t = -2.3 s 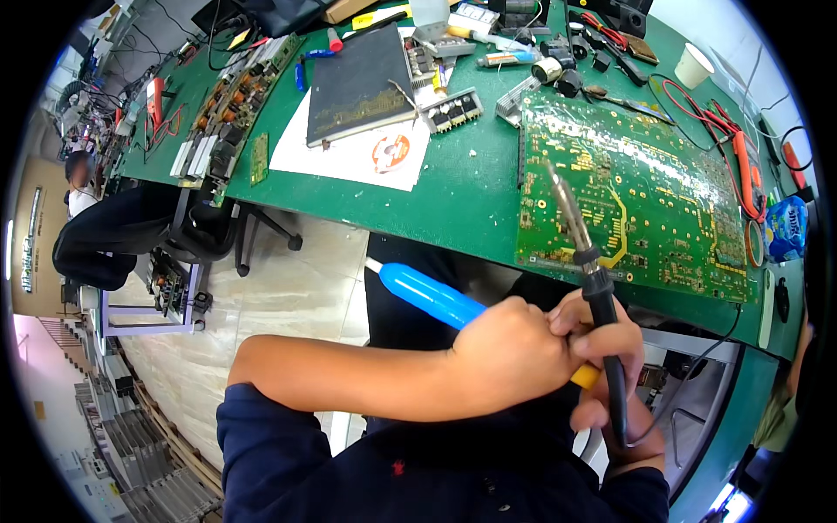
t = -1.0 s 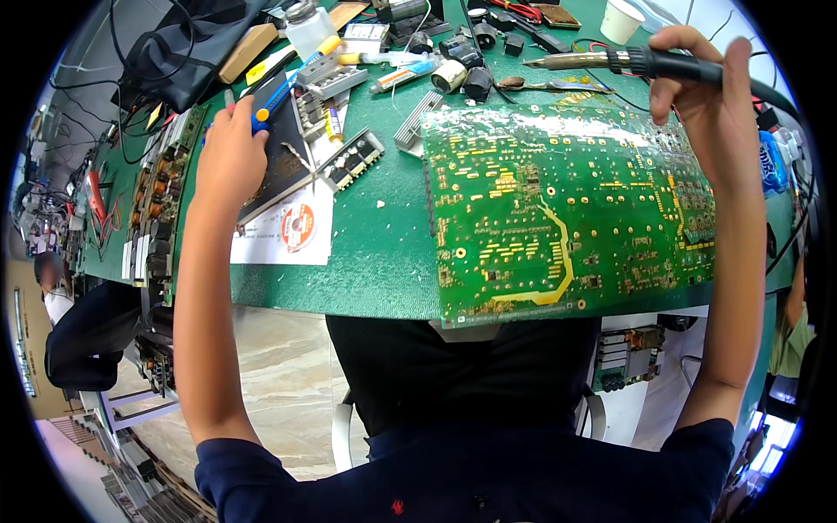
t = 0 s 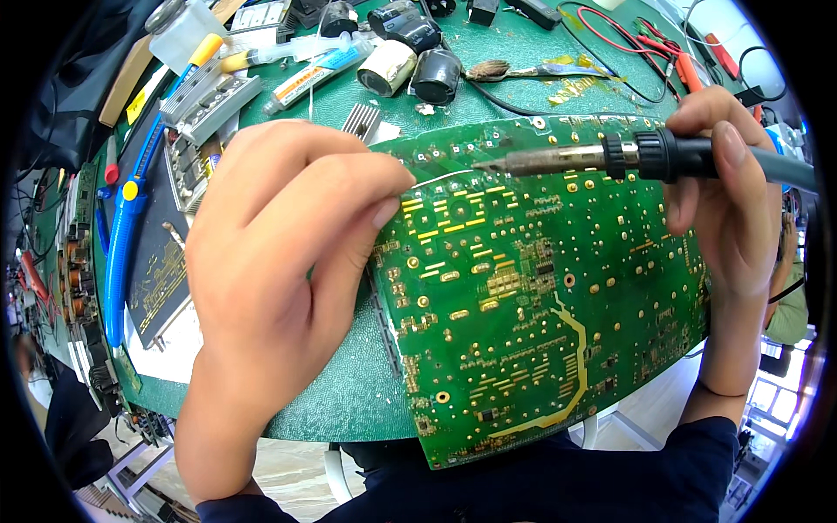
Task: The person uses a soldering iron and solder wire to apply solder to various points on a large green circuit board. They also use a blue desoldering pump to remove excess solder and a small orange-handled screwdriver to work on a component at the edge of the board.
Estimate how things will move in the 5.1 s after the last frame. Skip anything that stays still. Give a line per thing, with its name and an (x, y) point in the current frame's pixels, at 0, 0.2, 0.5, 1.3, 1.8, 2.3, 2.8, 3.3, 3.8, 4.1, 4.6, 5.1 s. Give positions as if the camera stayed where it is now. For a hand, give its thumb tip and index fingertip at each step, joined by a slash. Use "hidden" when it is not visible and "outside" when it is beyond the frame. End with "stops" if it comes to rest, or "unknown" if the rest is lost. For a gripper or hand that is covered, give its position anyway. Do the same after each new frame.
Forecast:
blue desoldering pump: (129, 199) (129, 199) (129, 199) (129, 199) (129, 199) (129, 199) (129, 199) (129, 199) (129, 199) (129, 199) (133, 175) hidden
black-handled soldering iron: (657, 154) (658, 160) (651, 154) (639, 132) (640, 132) (641, 132) (641, 131) (642, 132) (636, 130) (641, 134) (642, 125) (623, 120)
thin silver solder wire: (418, 184) (428, 181) (440, 192) (450, 197) (446, 198) (444, 197) (449, 197) (443, 196) (363, 210) (341, 193) stops
left hand: (364, 194)/(383, 177) (370, 207)/(388, 185) (382, 212)/(408, 185) (393, 203)/(414, 186) (387, 199)/(413, 180) (384, 197)/(410, 180) (393, 194)/(415, 178) (385, 191)/(413, 176) (333, 185)/(336, 159) (188, 94)/(182, 65) (151, 195)/(131, 181) unknown
right hand: (727, 107)/(665, 97) (729, 108)/(670, 105) (718, 98)/(665, 115) (692, 88)/(648, 114) (695, 87)/(649, 111) (696, 90)/(649, 108) (695, 86)/(647, 108) (692, 84)/(647, 113) (678, 85)/(637, 106) (679, 87)/(644, 111) (676, 85)/(648, 117) (653, 83)/(633, 115)

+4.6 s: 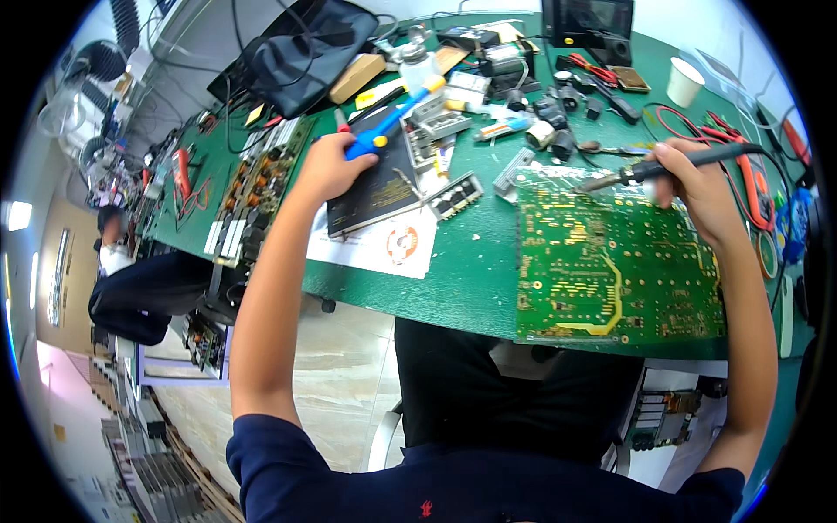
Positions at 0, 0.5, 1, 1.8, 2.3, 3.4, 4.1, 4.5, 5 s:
blue desoldering pump: (366, 144) (274, 69) (447, 155) (465, 180) (472, 191) (509, 228) (511, 228) (501, 235) (470, 283)
left hand: (373, 161)/(355, 148) (310, 45)/(291, 18) (392, 157)/(444, 117) (412, 197)/(465, 142) (418, 212)/(471, 156) (434, 313)/(520, 174) (400, 322)/(555, 203) (401, 272)/(532, 215) (528, 286)/(480, 233)

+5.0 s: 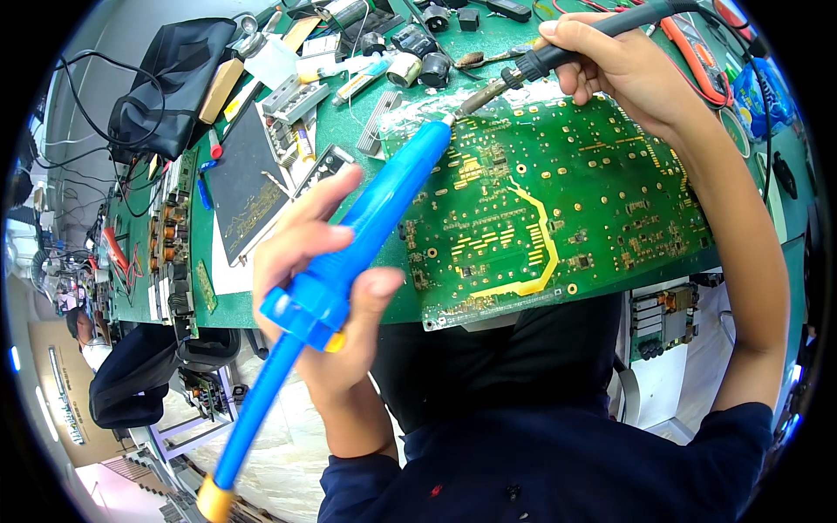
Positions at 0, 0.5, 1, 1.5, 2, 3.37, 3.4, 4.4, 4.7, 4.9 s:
blue desoldering pump: (318, 298) (254, 306) (253, 303) (255, 303) (258, 307) (409, 331) (401, 370) (392, 376) (221, 214) (228, 163)
black-handled soldering iron: (536, 64) (538, 65) (561, 58) (585, 73) (570, 85) (653, 125) (615, 146) (597, 282) (725, 94) (716, 97)
left hand: (388, 281)/(305, 231) (221, 331)/(229, 268) (225, 357)/(225, 284) (228, 380)/(222, 296) (227, 389)/(219, 307) (400, 320)/(375, 294) (425, 327)/(401, 307) (412, 338)/(403, 334) (234, 221)/(215, 204) (238, 150)/(213, 150)
right hand: (545, 25)/(550, 55) (551, 24)/(553, 52) (585, 11)/(567, 33) (604, 23)/(594, 41) (584, 58)/(591, 57) (798, 316)/(642, 129) (787, 356)/(621, 151) (640, 428)/(627, 332) (789, 193)/(739, 89) unknown

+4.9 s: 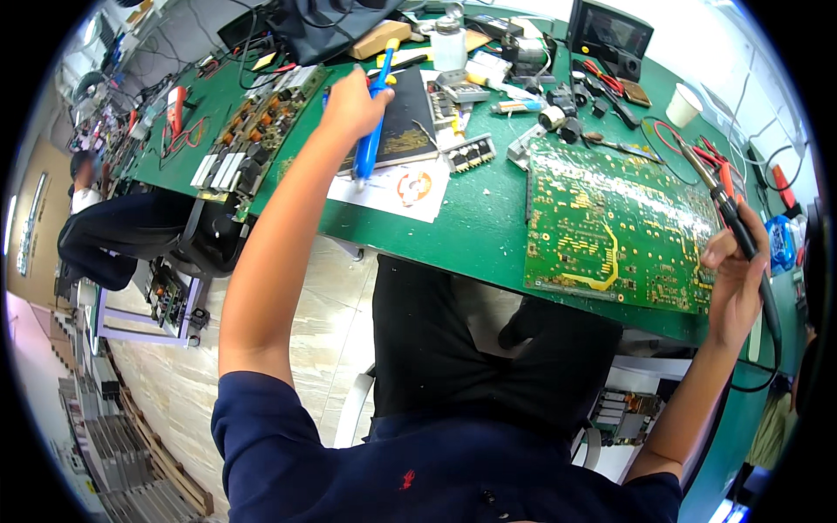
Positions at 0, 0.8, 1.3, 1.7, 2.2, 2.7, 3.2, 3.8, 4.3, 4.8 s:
blue desoldering pump: (375, 98) (399, 91) stops
black-handled soldering iron: (730, 213) (662, 118) (637, 154) (644, 164) (644, 162) (676, 157) (695, 152) (633, 152) (639, 159) (639, 161)
thin silver solder wire: (511, 156) (511, 156) (531, 163) (535, 165) (543, 168) (519, 144) (517, 131) (534, 152) (535, 160) (544, 169)
left hand: (392, 94)/(365, 80) (514, 139)/(518, 128) (527, 154)/(532, 149) (528, 154)/(535, 147) (531, 157)/(538, 152) (519, 142)/(526, 137) (521, 132)/(524, 126) (528, 145)/(533, 139) (526, 148)/(533, 142) (530, 156)/(539, 153)
right hand: (768, 259)/(737, 203) (729, 104)/(662, 105) (657, 136)/(638, 137) (667, 142)/(648, 149) (665, 141)/(647, 149) (700, 135)/(681, 145) (717, 125)/(702, 141) (651, 128)/(642, 149) (660, 129)/(645, 148) (657, 134)/(644, 150)

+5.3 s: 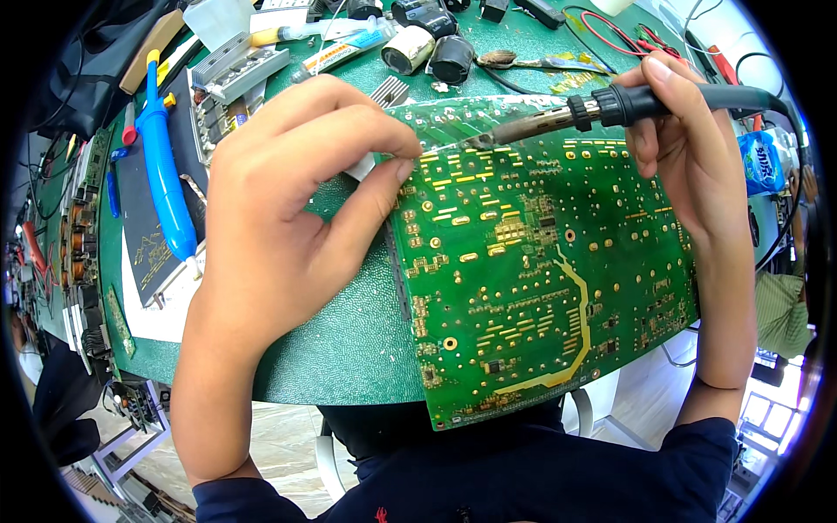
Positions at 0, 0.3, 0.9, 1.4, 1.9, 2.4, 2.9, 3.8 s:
black-handled soldering iron: (613, 106) (636, 88) (616, 104) (614, 104) (611, 101) (613, 106) (613, 105) (599, 101)
thin silver solder wire: (421, 156) (420, 150) (424, 157) (426, 156) (431, 155) (407, 141) (421, 151) (377, 159)
left hand: (384, 160)/(401, 151) (381, 156)/(398, 146) (387, 163)/(403, 153) (393, 164)/(404, 152) (395, 164)/(407, 156) (376, 152)/(386, 140) (388, 158)/(399, 147) (336, 165)/(346, 157)
right hand: (656, 58)/(617, 80) (691, 59)/(639, 64) (656, 60)/(619, 80) (654, 58)/(614, 81) (650, 58)/(612, 84) (653, 67)/(618, 82) (653, 65)/(616, 83) (629, 57)/(606, 88)

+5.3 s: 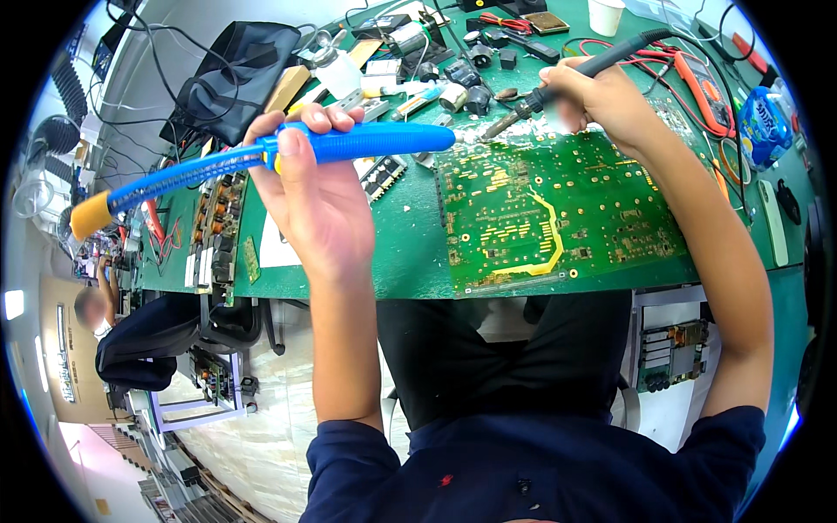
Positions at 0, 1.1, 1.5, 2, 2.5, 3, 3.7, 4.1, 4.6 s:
blue desoldering pump: (290, 149) (332, 188) (347, 189) (357, 198) (336, 225) (234, 354) (339, 297) (468, 322) (462, 322)
black-handled soldering iron: (541, 98) (543, 98) (544, 98) (543, 100) (540, 102) (557, 73) (600, 94) (566, 218) (531, 272)
left hand: (277, 141)/(274, 111) (306, 210)/(320, 158) (328, 222)/(337, 159) (341, 234)/(346, 169) (346, 237)/(334, 192) (218, 395)/(201, 337) (363, 289)/(333, 276) (474, 321)/(481, 293) (540, 323)/(532, 315)
right hand: (545, 74)/(550, 91) (545, 70)/(561, 94) (548, 73)/(566, 96) (548, 72)/(565, 99) (544, 74)/(549, 95) (566, 46)/(566, 68) (674, 145)/(605, 90) (744, 356)/(571, 243) (627, 435)/(537, 310)

